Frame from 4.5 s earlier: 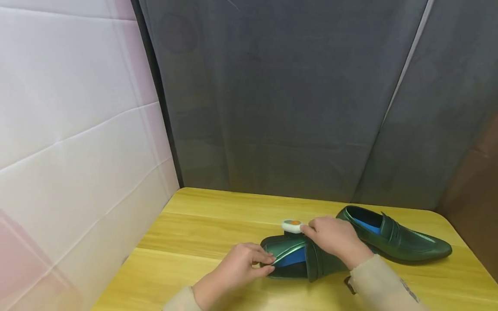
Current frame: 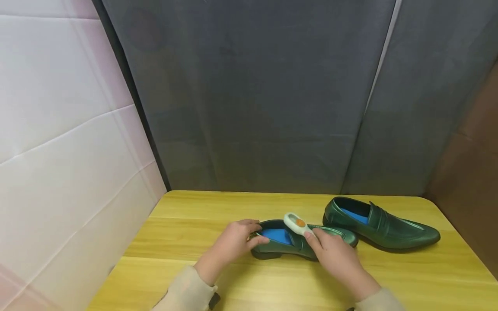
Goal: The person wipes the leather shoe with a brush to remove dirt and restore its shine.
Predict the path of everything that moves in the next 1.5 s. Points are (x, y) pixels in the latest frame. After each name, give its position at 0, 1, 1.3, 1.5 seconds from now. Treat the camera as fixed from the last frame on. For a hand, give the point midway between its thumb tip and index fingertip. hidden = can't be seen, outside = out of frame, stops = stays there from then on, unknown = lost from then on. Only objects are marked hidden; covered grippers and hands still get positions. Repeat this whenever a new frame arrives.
white brush with orange button: (303, 226) (345, 240) (368, 238) (364, 234)
right hand: (296, 233) (336, 243) (360, 240) (355, 240)

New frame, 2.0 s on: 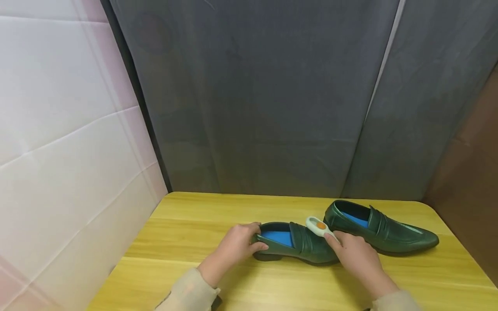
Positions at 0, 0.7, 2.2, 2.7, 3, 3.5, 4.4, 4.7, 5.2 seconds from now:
white brush with orange button: (324, 229) (321, 243) (327, 234) (309, 228) (316, 228) (322, 231) (341, 235) (358, 236) (354, 241)
right hand: (316, 233) (314, 246) (318, 236) (302, 230) (307, 231) (315, 233) (333, 238) (350, 239) (347, 245)

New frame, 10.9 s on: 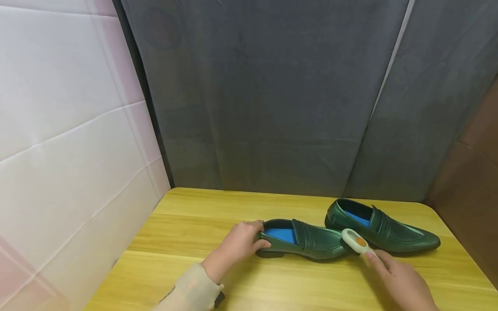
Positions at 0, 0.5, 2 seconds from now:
white brush with orange button: (363, 245) (364, 236) (324, 243)
right hand: (356, 249) (358, 240) (318, 247)

